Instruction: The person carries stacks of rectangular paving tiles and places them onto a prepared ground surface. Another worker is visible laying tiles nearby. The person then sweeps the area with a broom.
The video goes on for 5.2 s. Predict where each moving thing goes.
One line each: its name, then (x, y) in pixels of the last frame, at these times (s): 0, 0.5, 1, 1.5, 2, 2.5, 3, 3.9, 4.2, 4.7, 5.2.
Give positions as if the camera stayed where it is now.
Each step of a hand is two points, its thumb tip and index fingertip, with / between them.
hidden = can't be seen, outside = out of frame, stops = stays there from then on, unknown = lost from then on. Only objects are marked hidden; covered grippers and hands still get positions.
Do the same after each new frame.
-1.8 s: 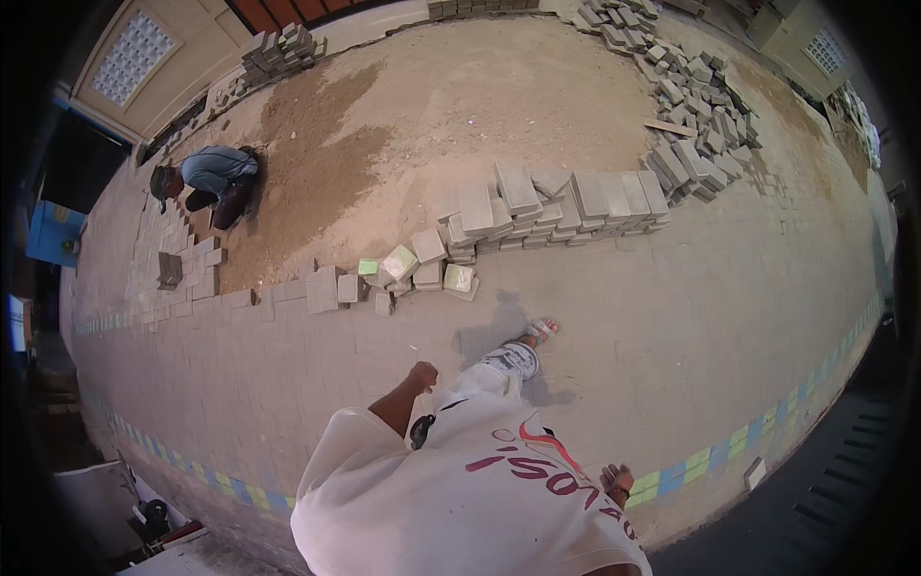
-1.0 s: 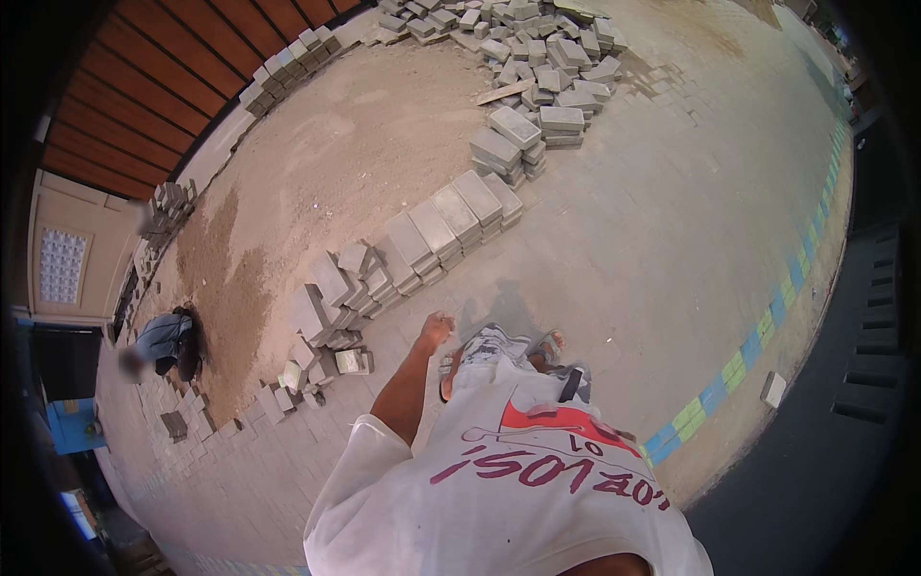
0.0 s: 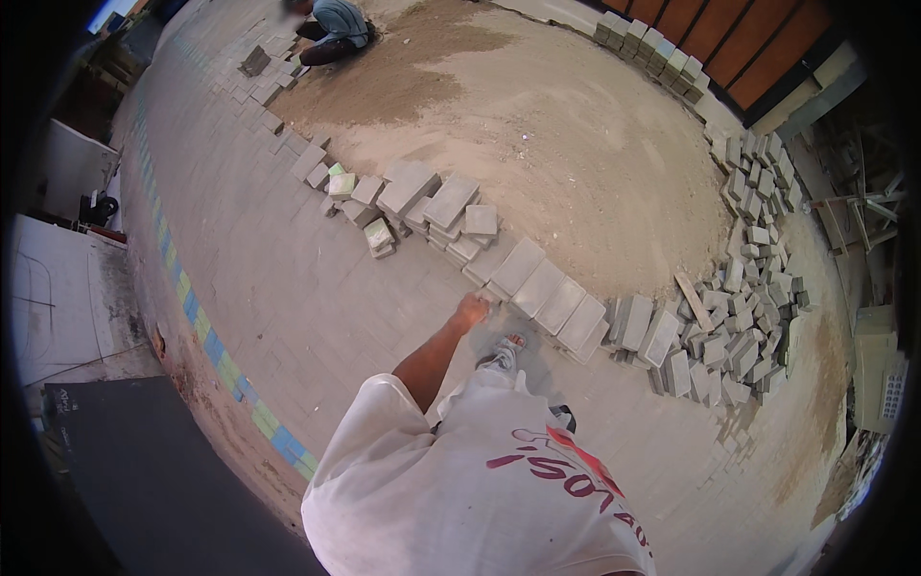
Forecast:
stack of grey rectangular paving tiles: (580, 323) (580, 323) (580, 323) (580, 323) (580, 323) (580, 323) (580, 323) (583, 335) (582, 337) (581, 338) (582, 351)
left hand: (487, 301)/(489, 303) (455, 391)/(453, 388) (477, 407)/(480, 405) (473, 370)/(476, 371) (475, 359)/(479, 356) (536, 369)/(537, 369) (546, 345)/(554, 350) (545, 350)/(558, 346) (545, 349)/(555, 345) (543, 352)/(554, 350) (543, 368)/(556, 363)
right hand: (581, 466)/(593, 465) (653, 391)/(649, 391) (679, 360)/(674, 362) (647, 367)/(644, 369) (659, 389)/(655, 390) (636, 379)/(633, 380) (598, 292)/(601, 297) (592, 315)/(591, 321) (592, 316)/(590, 321) (593, 318)/(591, 319) (600, 330)/(596, 331)

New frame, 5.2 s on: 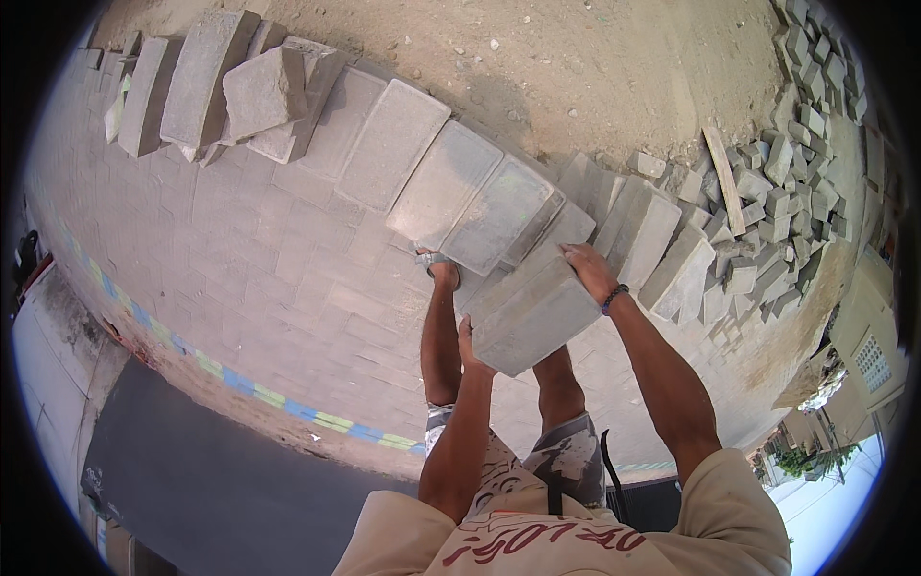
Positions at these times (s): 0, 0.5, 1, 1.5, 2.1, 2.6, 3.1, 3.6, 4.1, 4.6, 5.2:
stack of grey rectangular paving tiles: (531, 310) (518, 245) (528, 250) (522, 257) (530, 259) (539, 323) (517, 454) (495, 522) (438, 568) (270, 547) (121, 459)
left hand: (468, 314)/(490, 300) (449, 274)/(468, 252) (441, 253)/(465, 238) (447, 254)/(468, 244) (449, 252)/(464, 243) (458, 293)/(482, 291) (418, 391)/(449, 370) (358, 474)/(397, 426) (326, 529)/(357, 513) (206, 504)/(228, 489) (115, 426)/(124, 412)
right hand: (569, 255)/(563, 244) (551, 172)/(557, 179) (533, 152)/(535, 153) (555, 184)/(548, 180) (559, 190)/(553, 180) (573, 248)/(560, 251) (602, 357)/(570, 349) (630, 416)/(601, 403) (577, 469)/(548, 457) (330, 474)/(317, 459) (116, 377)/(121, 380)

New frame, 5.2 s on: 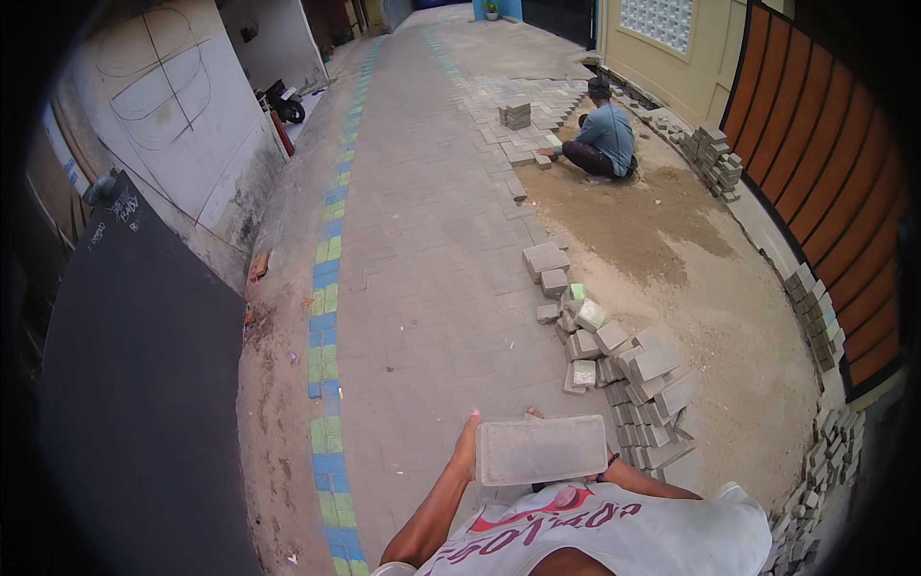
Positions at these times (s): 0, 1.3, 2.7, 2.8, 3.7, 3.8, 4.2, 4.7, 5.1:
stack of grey rectangular paving tiles: (541, 449) (439, 194) (438, 101) (439, 98) (459, 84) (463, 79) (472, 71) (471, 64) (476, 64)
left hand: (474, 415)/(498, 428) (403, 175)/(412, 185) (419, 92)/(424, 98) (422, 88)/(427, 95) (453, 66)/(457, 72) (456, 65)/(460, 70) (468, 63)/(471, 68) (473, 55)/(477, 60) (484, 55)/(485, 61)
right hand: (580, 426)/(562, 428) (469, 182)/(459, 188) (459, 97)/(455, 100) (460, 95)/(456, 99) (485, 96)/(486, 92) (478, 85)/(479, 89) (492, 74)/(488, 74) stops

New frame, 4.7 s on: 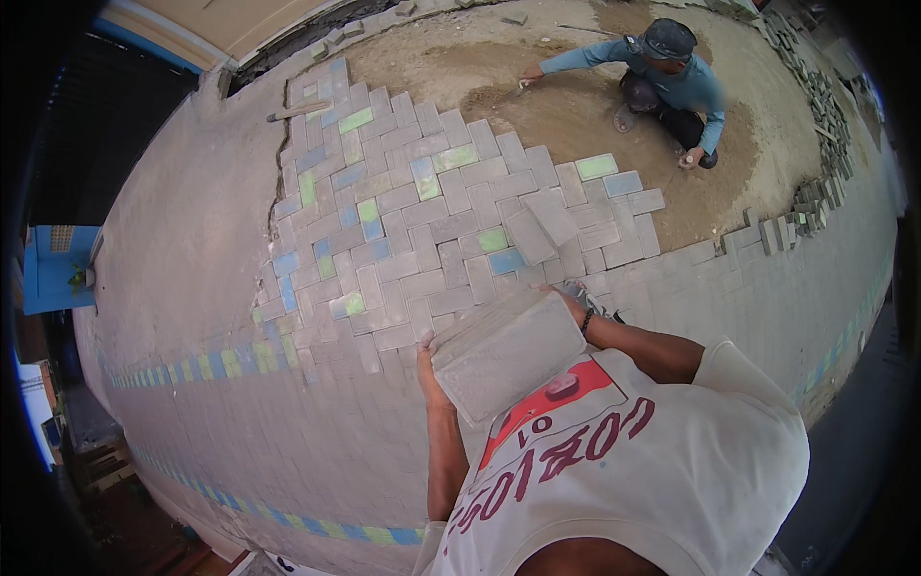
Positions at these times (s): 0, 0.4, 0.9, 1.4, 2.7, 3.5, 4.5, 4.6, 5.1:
stack of grey rectangular paving tiles: (508, 354) (522, 330) (600, 302) (624, 285) (592, 268) (585, 248) stops
left hand: (429, 349)/(437, 332) (443, 303)/(460, 297) (525, 284)/(526, 278) (553, 276)/(549, 272) (556, 284)/(563, 282) (564, 297)/(552, 303) (447, 333)/(446, 334) (457, 328)/(457, 329) (511, 349)/(506, 350)
right hand: (535, 287)/(522, 301) (554, 276)/(537, 286) (625, 267)/(608, 266) (647, 252)/(621, 255) (602, 251)/(599, 254) (628, 266)/(626, 270) (623, 290)/(620, 287) (638, 306)/(634, 303) (642, 446)/(637, 444)

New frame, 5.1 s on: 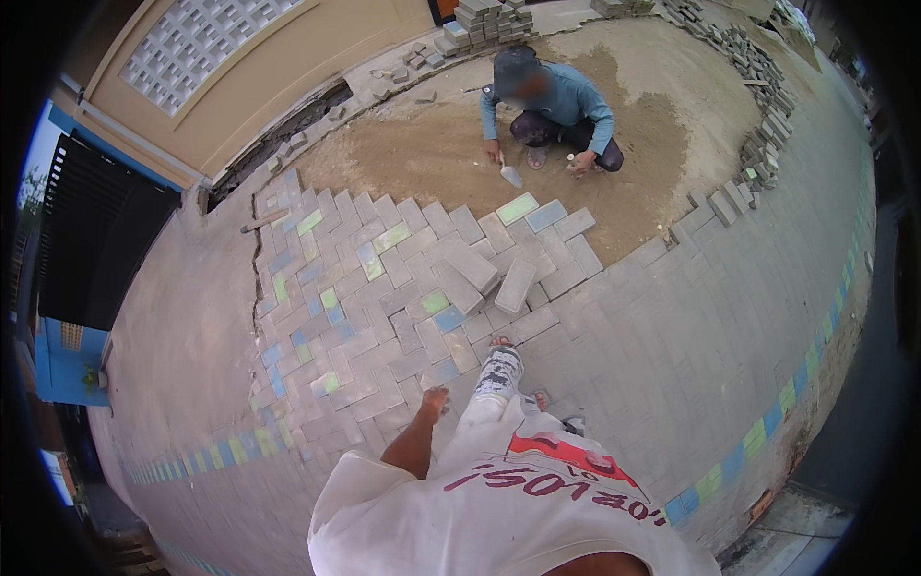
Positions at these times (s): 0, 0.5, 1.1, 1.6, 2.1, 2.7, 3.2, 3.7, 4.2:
left hand: (447, 389)/(446, 391) (521, 332)/(518, 334) (642, 272)/(644, 275) (707, 253)/(707, 254) (732, 199)/(729, 203) (741, 209)/(738, 215) (728, 186)/(722, 188) (711, 209)/(701, 206) (726, 217)/(719, 211)
right hand: (624, 460)/(621, 461) (640, 446)/(633, 446) (653, 450)/(653, 453) (800, 362)/(801, 358) (778, 333)/(777, 335) (812, 231)/(808, 234) (760, 224)/(756, 229) (726, 231)/(728, 240) (726, 247)/(724, 256)

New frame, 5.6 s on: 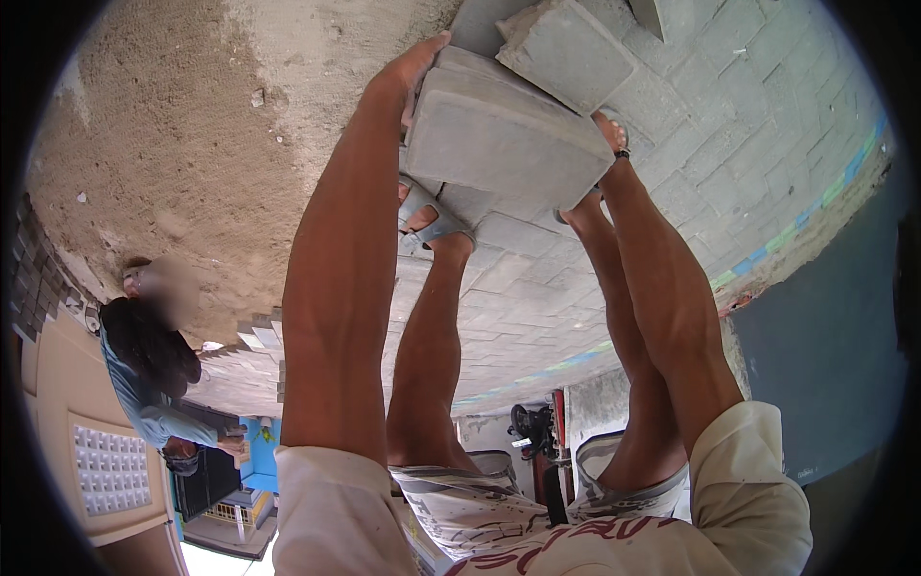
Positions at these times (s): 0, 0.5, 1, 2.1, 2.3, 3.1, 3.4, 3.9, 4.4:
stack of grey rectangular paving tiles: (504, 138) (505, 145) (516, 340) outside outside (471, 522) (456, 516) (432, 500) (411, 494)
left hand: (453, 37)/(440, 63) (440, 63)/(447, 78) (424, 254)/(443, 246) (384, 572)/(393, 501) outside/(431, 536) (443, 517)/(452, 498) (445, 507)/(445, 495) (436, 492)/(432, 483) (420, 491)/(411, 486)
right hand: (579, 107)/(564, 112) (566, 110)/(537, 115) (585, 250)/(548, 251) unknown

